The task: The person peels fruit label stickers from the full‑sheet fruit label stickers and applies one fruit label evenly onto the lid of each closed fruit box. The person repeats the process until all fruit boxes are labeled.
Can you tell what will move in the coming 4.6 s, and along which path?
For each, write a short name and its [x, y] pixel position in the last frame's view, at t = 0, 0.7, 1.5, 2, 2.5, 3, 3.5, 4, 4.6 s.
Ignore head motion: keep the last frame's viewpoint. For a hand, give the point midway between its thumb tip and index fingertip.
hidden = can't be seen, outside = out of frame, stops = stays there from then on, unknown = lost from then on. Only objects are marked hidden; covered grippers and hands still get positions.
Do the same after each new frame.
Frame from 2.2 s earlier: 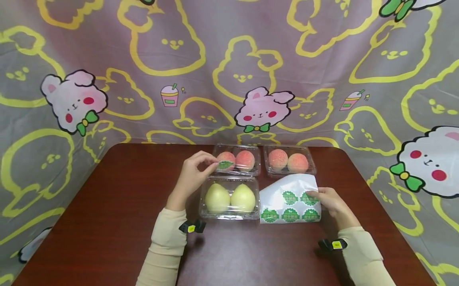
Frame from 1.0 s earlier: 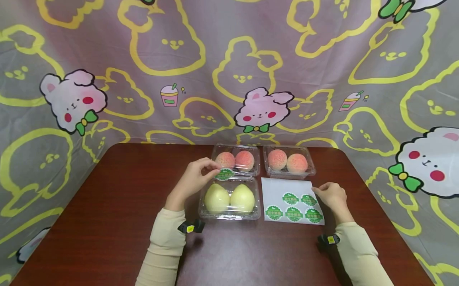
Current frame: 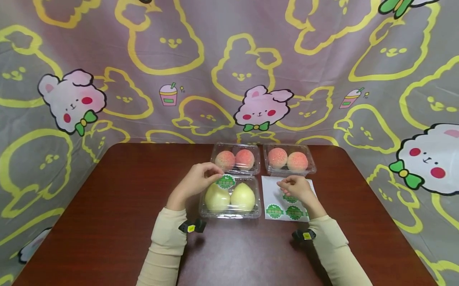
round green fruit label sticker: [226, 181] [226, 184] [232, 188] stops
left hand: [222, 177] [222, 178] [228, 183] [228, 184] [227, 184] [227, 184] [227, 185] [227, 185] [231, 188]
right hand: [279, 185] [263, 184] [258, 188] stops

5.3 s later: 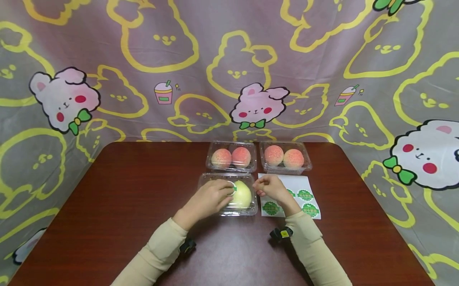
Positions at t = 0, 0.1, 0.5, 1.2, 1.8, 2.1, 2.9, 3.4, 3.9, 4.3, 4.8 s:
round green fruit label sticker: [231, 188] [231, 188] [229, 188] [229, 188] [228, 188] [228, 188] [228, 188] [228, 188] [228, 188] [227, 189] [221, 189]
left hand: [234, 195] [232, 194] [231, 198] [227, 199] [219, 195] [215, 189] [197, 184] [197, 189] [197, 194] [197, 195] [191, 195]
right hand: [254, 186] [254, 186] [253, 186] [253, 187] [254, 186] [254, 187] [255, 190] [255, 192] [255, 194] [254, 195] [248, 195]

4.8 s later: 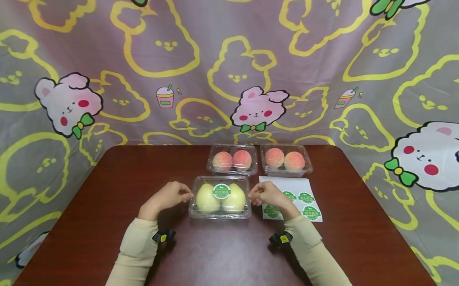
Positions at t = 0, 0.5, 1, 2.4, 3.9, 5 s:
round green fruit label sticker: [222, 191] [214, 190] [213, 190] [199, 188] [177, 183] [175, 181]
clear box of two yellow pears: [220, 198] [214, 197] [212, 196] [198, 194] [177, 189] [175, 188]
left hand: [192, 197] [185, 196] [184, 200] [169, 199] [147, 194] [145, 194]
right hand: [249, 198] [243, 196] [241, 201] [225, 200] [204, 192] [200, 202]

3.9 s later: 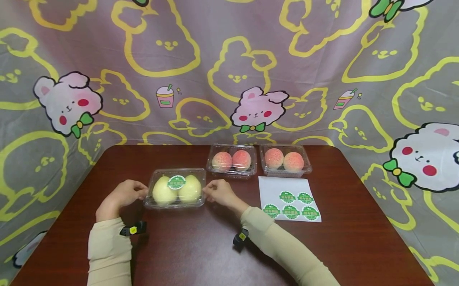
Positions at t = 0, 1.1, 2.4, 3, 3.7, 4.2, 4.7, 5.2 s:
round green fruit label sticker: [176, 183] [175, 181] [174, 166] [174, 165] [174, 161] [174, 156] stops
clear box of two yellow pears: [176, 188] [175, 187] [174, 173] [174, 172] [174, 167] [174, 163] stops
left hand: [146, 194] [144, 194] [144, 178] [145, 183] [144, 178] [144, 174] stops
right hand: [203, 192] [200, 202] [196, 185] [194, 186] [194, 180] [193, 176] stops

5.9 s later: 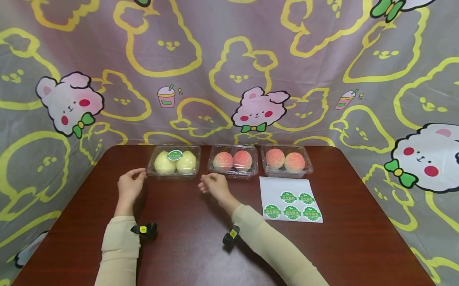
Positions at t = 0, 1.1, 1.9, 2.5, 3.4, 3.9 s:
left hand: [143, 172] [163, 169] [178, 171] [191, 170] [204, 171] [209, 174]
right hand: [201, 178] [221, 175] [234, 171] [242, 169] [256, 169] [257, 174]

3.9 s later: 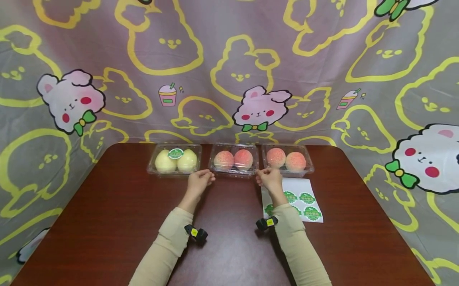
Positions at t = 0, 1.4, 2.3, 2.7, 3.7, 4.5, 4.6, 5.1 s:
clear box of two peaches: [234, 160] [234, 165] [234, 166] [234, 169] [233, 173] [232, 175] [232, 176] [232, 179]
left hand: [210, 173] [212, 179] [208, 176] [207, 178] [206, 176] [205, 177] stops

